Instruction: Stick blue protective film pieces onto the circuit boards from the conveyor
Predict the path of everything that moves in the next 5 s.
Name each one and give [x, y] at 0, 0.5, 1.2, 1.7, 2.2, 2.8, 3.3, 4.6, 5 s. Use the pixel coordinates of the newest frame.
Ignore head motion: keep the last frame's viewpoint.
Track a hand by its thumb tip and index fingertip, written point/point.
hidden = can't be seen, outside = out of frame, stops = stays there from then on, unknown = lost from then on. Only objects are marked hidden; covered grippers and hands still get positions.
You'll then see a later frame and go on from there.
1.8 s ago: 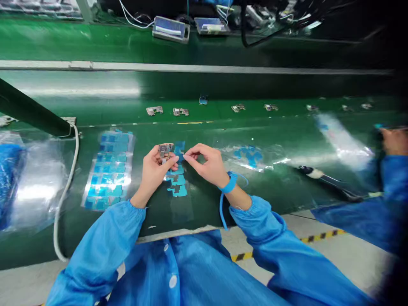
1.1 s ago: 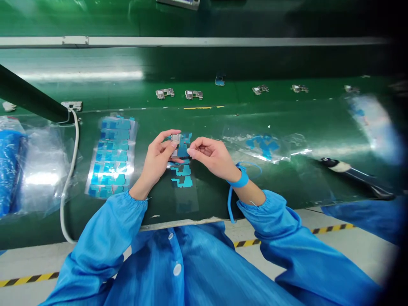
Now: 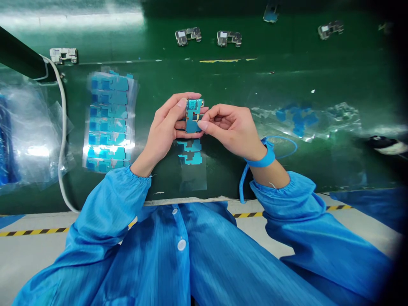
small circuit board: [194, 116] [194, 116] [194, 116] [195, 117] [195, 117] [195, 111] [196, 110] [201, 10] [201, 10]
small circuit board: [64, 56] [64, 56] [64, 56] [64, 56] [64, 56] [64, 56] [64, 56] [146, 65] [170, 101]
blue protective film piece: [194, 117] [194, 118] [194, 118] [193, 118] [194, 118] [195, 113] [195, 110] [201, 10] [201, 10]
clear backing strip with blue films: [192, 161] [192, 161] [192, 161] [192, 161] [192, 161] [192, 161] [192, 161] [192, 161] [190, 150]
left hand: [187, 96]/[197, 98] [189, 97]/[201, 98] [187, 98]/[200, 99] [187, 98]/[198, 99] [192, 102]/[200, 99] [199, 107]/[198, 92] [203, 114]/[194, 92] [149, 76]/[144, 43] [165, 85]/[177, 81]
right hand: [197, 126]/[204, 127] [195, 126]/[204, 128] [197, 126]/[205, 128] [197, 126]/[205, 128] [197, 127]/[205, 127] [203, 117]/[207, 121] [198, 121]/[203, 128] [138, 63]/[148, 71] [192, 156]/[188, 140]

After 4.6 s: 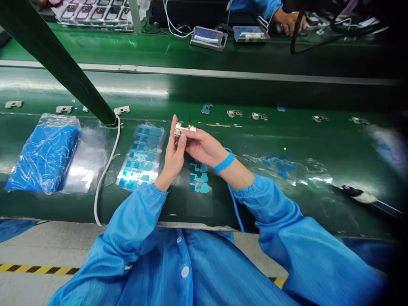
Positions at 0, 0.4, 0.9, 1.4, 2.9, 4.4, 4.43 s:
small circuit board: [184, 129] [191, 146] [201, 153] [198, 147] [206, 156] [208, 160] [208, 161]
blue protective film piece: hidden hidden hidden [214, 146] [208, 157] [207, 160] [207, 160]
clear backing strip with blue films: [200, 184] [200, 180] [197, 183] [208, 186] stops
left hand: [184, 134]/[183, 119] [189, 137]/[195, 135] [203, 151]/[205, 148] [208, 151]/[200, 136] [207, 148]/[209, 146] unknown
right hand: [181, 129]/[181, 130] [202, 186]/[199, 172] [214, 192]/[200, 196] [212, 154]/[217, 153] [210, 163]/[213, 166] [206, 167]/[213, 169] [207, 167]/[213, 169]

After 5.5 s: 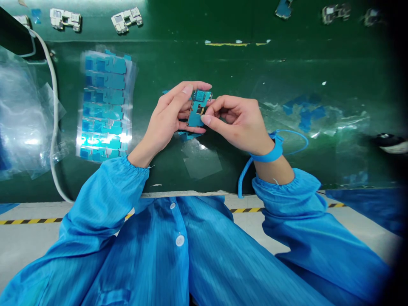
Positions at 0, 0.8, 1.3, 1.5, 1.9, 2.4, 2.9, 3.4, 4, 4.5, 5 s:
small circuit board: [199, 109] [200, 109] [203, 107] [204, 107] [206, 106] [207, 105] [216, 98] [226, 91] [223, 91] [229, 85] [229, 80]
blue protective film piece: [198, 110] [199, 110] [202, 109] [203, 108] [205, 107] [207, 106] [215, 99] [225, 93] [222, 92] [228, 86] [227, 82]
left hand: [195, 84]/[209, 89] [196, 82]/[209, 89] [199, 89]/[210, 91] [207, 103]/[209, 89] [209, 100]/[210, 89] [207, 99]/[209, 88] [208, 100]/[207, 86] [200, 88]/[205, 85] [204, 106]/[205, 82] [198, 115]/[204, 78] [210, 111]/[202, 75]
right hand: [198, 121]/[208, 122] [198, 122]/[208, 123] [196, 124]/[209, 123] [196, 124]/[209, 123] [197, 123]/[209, 123] [198, 123]/[209, 123] [199, 120]/[210, 123] [203, 117]/[212, 121] [204, 115]/[212, 120] [210, 109]/[211, 118] [217, 101]/[215, 110]

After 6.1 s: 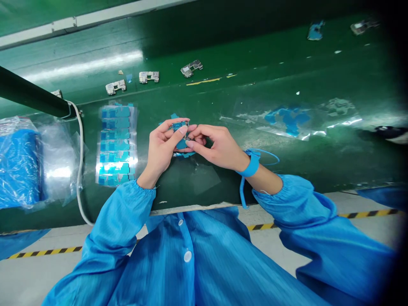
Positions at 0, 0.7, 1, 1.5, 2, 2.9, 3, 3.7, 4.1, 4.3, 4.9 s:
small circuit board: [181, 135] [181, 134] [194, 109] [309, 39] stops
small circuit board: [149, 77] [149, 77] [149, 77] [159, 75] [141, 102] [159, 126] [161, 126] [156, 121] [156, 123] [165, 125] [168, 127]
blue protective film piece: [181, 136] [181, 134] [193, 109] [309, 39] stops
blue protective film piece: hidden hidden hidden hidden hidden hidden hidden [184, 122] [184, 121] [192, 114] [186, 118]
clear backing strip with blue films: [194, 167] [194, 167] [194, 167] [194, 167] [194, 167] [186, 156] [183, 153] [192, 164] stops
left hand: [188, 127]/[187, 121] [192, 132]/[187, 118] [183, 123]/[182, 110] [166, 121]/[169, 114] [143, 110]/[147, 91] [170, 121]/[164, 117] [171, 120]/[164, 117] [183, 124]/[172, 113] [180, 122]/[172, 112] [168, 114]/[174, 110] [187, 124]/[181, 124]
right hand: [187, 144]/[194, 146] [187, 138]/[191, 144] [201, 111]/[207, 117] [170, 81]/[172, 72] [142, 107]/[148, 110] [187, 148]/[181, 141] [189, 146]/[182, 145] [186, 126]/[190, 124] [191, 124]/[196, 129] [194, 119]/[200, 124] [191, 125]/[195, 126]

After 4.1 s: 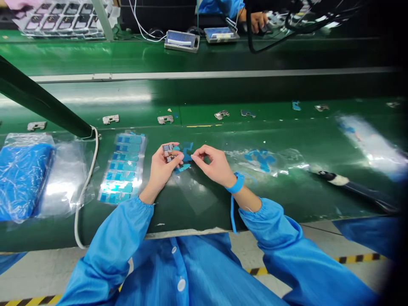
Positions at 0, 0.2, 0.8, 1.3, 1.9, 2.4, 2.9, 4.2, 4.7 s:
small circuit board: [170, 152] [175, 154] [178, 158] [181, 158] [180, 157] [183, 159] stops
blue protective film piece: [187, 152] [193, 148] [188, 151] [189, 151] [187, 157] [182, 161] stops
left hand: [184, 153]/[178, 145] [175, 146]/[179, 143] [190, 156]/[183, 154] [187, 155]/[181, 151] [182, 152]/[183, 146] [179, 149]/[186, 149] stops
right hand: [192, 155]/[195, 160] [195, 153]/[198, 156] [192, 156]/[194, 157] [195, 155]/[196, 159] [189, 162]/[193, 166] [186, 166]/[191, 169] stops

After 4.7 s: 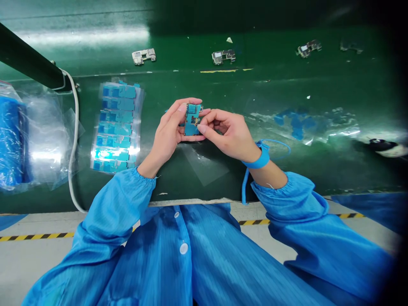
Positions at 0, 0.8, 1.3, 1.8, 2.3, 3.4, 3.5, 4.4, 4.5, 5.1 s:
small circuit board: [193, 120] [193, 120] [194, 120] [194, 121] [195, 120] [195, 112] [196, 113] [192, 122] [189, 119] [160, 36]
small circuit board: [144, 56] [144, 56] [144, 56] [144, 56] [144, 56] [144, 56] [144, 56] [144, 56] [144, 56] [199, 53]
blue protective film piece: [192, 121] [193, 122] [193, 122] [193, 122] [194, 121] [195, 113] [196, 114] [191, 123] [188, 120] [159, 36]
left hand: [188, 101]/[200, 103] [186, 99]/[201, 104] [186, 103]/[201, 104] [189, 103]/[201, 105] [200, 113]/[200, 105] [197, 111]/[193, 93] [194, 105]/[193, 93] [200, 110]/[197, 110] [193, 105]/[191, 103] [169, 101]/[170, 94]
right hand: [194, 129]/[202, 132] [194, 130]/[204, 133] [193, 131]/[205, 133] [194, 131]/[204, 133] [194, 131]/[204, 133] [212, 114]/[207, 119] [209, 117]/[201, 124] [190, 133]/[198, 142] [185, 131]/[195, 137] [195, 64]/[200, 51]

